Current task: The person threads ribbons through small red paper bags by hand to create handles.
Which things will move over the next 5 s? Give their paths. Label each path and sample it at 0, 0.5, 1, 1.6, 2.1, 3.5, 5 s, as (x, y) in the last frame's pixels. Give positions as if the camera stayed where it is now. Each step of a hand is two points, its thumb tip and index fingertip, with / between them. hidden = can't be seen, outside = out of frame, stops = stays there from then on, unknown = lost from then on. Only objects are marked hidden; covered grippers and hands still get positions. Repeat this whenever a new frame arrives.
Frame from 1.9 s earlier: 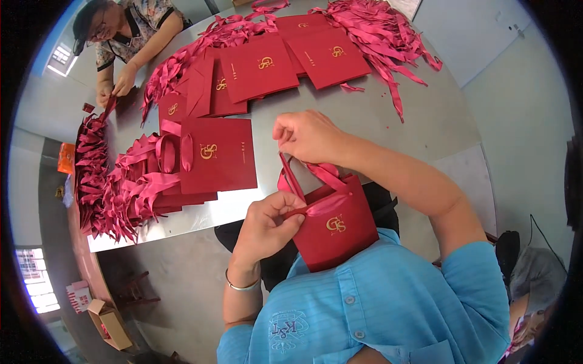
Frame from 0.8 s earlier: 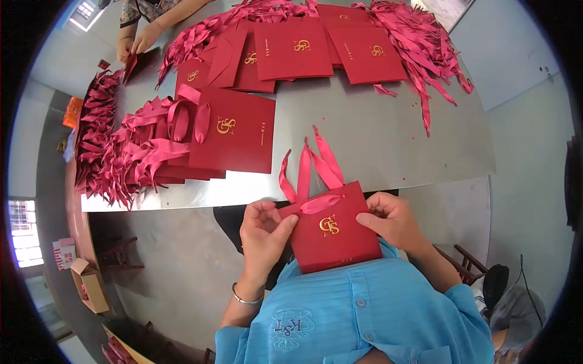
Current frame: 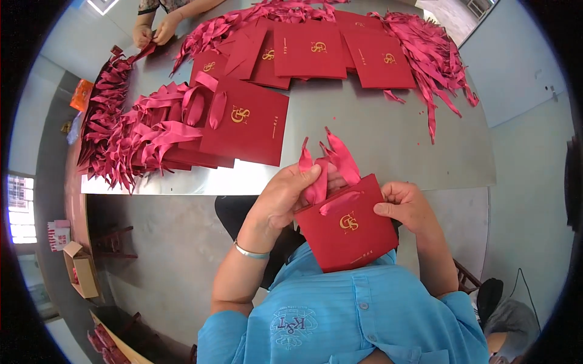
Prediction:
red paper bag with ribbon handles: (348, 225) (345, 228) (339, 224) (340, 217) (334, 223) (339, 220) (338, 226)
left hand: (318, 163)/(335, 166) (287, 148)/(301, 148) (267, 146)/(283, 142) (297, 207)/(279, 189) (308, 201)/(302, 194) (313, 204)/(306, 195) (322, 209)/(323, 198)
right hand: (375, 207)/(381, 206) (374, 207)/(379, 203) (366, 204)/(366, 200) (370, 202)/(375, 186) (329, 197)/(325, 188) (356, 175)/(367, 173) (362, 149)/(369, 151)

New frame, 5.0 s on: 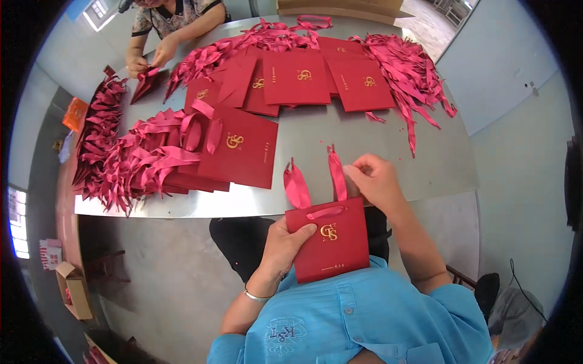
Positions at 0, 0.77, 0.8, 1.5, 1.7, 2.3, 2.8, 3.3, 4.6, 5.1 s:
red paper bag with ribbon handles: (329, 239) (264, 137) (262, 137) (187, 145) (189, 147) (208, 144) stops
red paper bag with gold logo: (362, 84) (362, 84) (362, 84) (362, 84) (362, 84) (362, 84) (363, 82) (368, 63) (319, 101) (315, 133)
stack of red bags with ribbon handles: (195, 155) (195, 155) (195, 155) (154, 159) (155, 160) (163, 157) stops
left hand: (313, 226)/(314, 216) (244, 151)/(243, 145) (242, 150)/(242, 144) (183, 164)/(166, 158) (217, 195)/(178, 189) (283, 140)/(268, 117) (314, 106)/(314, 99) (313, 111)/(317, 108) (299, 96)/(305, 95) (301, 119)/(313, 120)
right hand: (347, 168)/(353, 170) (335, 176)/(338, 160) (326, 179)/(329, 157) (218, 183)/(217, 142) (217, 187)/(216, 145) (310, 131)/(316, 103) (345, 104)/(356, 89) (411, 86)/(401, 77) (335, 120)/(349, 82) (333, 147)/(336, 108)

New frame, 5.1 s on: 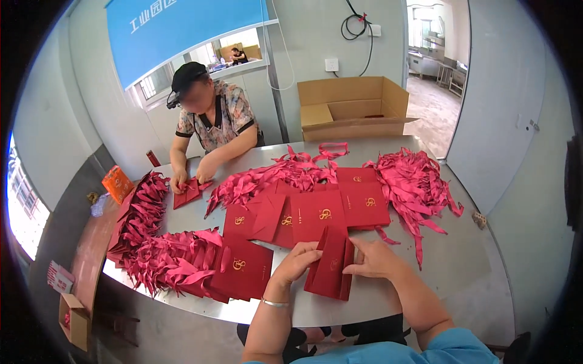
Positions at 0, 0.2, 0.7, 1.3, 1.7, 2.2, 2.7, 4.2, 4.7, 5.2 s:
red paper bag with gold logo: (332, 263) (337, 280) (346, 304) (345, 294) (341, 291) (343, 294) (343, 296) (348, 297) (346, 298) (344, 302)
pink satin ribbon: hidden hidden hidden hidden hidden hidden hidden (379, 230) (384, 230) (395, 231)
left hand: (320, 253)/(331, 251) (326, 264)/(335, 265) (341, 281)/(345, 281) (345, 268)/(342, 262) (348, 263)/(345, 254) (346, 265)/(337, 255) (350, 269)/(340, 265) (355, 268)/(356, 263) (351, 269)/(349, 265) (349, 273)/(347, 272)
right hand: (349, 271)/(351, 238) (350, 264)/(355, 232) (351, 290)/(349, 282) (344, 270)/(346, 266) (348, 260)/(345, 262) (340, 262)/(344, 261) (411, 192)/(415, 190) (395, 205)/(389, 203) (407, 229)/(407, 219) (370, 248)/(367, 244)

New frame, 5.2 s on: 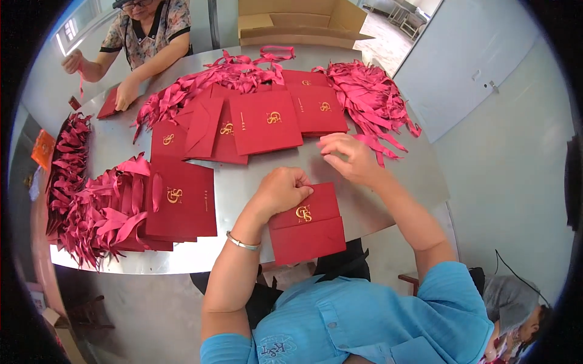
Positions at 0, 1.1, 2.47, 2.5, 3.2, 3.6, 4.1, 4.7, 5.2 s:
red paper bag with gold logo: (306, 224) (321, 280) (318, 286) (318, 286) (317, 286) (316, 281) (317, 282) (317, 280) (323, 283)
pink satin ribbon: (357, 139) (365, 193) (350, 205) (350, 205) (351, 206) (357, 202) (362, 221) (360, 224) (363, 258)
left hand: (306, 188)/(303, 187) (317, 262)/(330, 252) (312, 271)/(317, 260) (312, 270)/(317, 260) (315, 266)/(315, 264) (315, 268)/(312, 261) (315, 267)/(315, 256) (306, 255)/(311, 252) (317, 259)/(313, 249)
right hand: (328, 158)/(325, 154) (332, 232)/(333, 228) (318, 244)/(318, 239) (319, 244)/(319, 239) (316, 246)/(316, 239) (342, 237)/(341, 234) (334, 259)/(338, 261) (326, 257)/(329, 256) (325, 236)/(317, 234)

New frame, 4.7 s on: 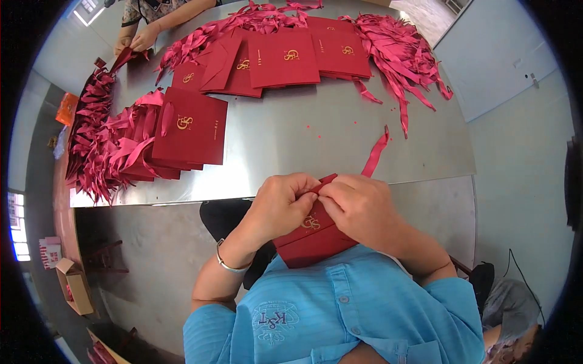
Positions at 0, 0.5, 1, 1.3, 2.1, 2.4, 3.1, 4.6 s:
pink satin ribbon: (370, 167) (369, 207) (370, 195) (354, 198) (341, 189) (339, 186) (338, 182) (304, 177)
left hand: (309, 194)/(315, 191) (319, 198)/(317, 187) (313, 202)/(315, 192) (315, 200)/(319, 193) (314, 192)/(318, 187) (314, 188)/(319, 175) (311, 190)/(317, 180) (315, 190)/(322, 172)
right hand: (329, 198)/(332, 196) (331, 175)/(323, 171) (328, 196)/(308, 191) (319, 177)/(307, 170) (311, 124)/(310, 119) (344, 127)/(345, 122) (383, 142)/(390, 150) (296, 145)/(287, 151)

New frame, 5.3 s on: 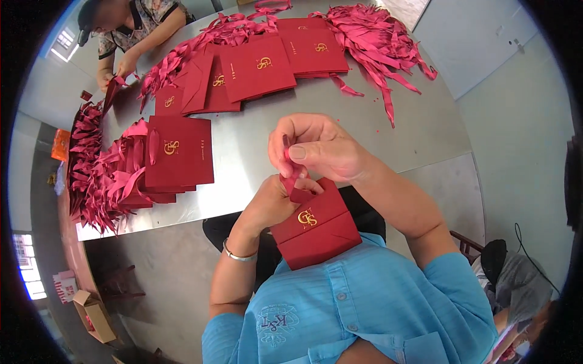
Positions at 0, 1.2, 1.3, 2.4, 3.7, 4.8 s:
red paper bag with gold logo: (313, 226) (310, 223) (309, 223) (306, 229) (304, 226) (296, 226)
pink satin ribbon: (293, 184) (307, 179) (306, 180) (298, 184) (294, 182) (288, 181)
left hand: (305, 199)/(317, 192) (280, 197)/(291, 185) (277, 198)/(289, 187) (274, 227)/(280, 216) (279, 220)/(281, 215) (277, 214)/(278, 207)
right hand: (293, 150)/(285, 156) (315, 187)/(315, 181) (315, 188)/(315, 181) (309, 190)/(309, 187) (305, 188)/(305, 182) (288, 205)/(289, 207)

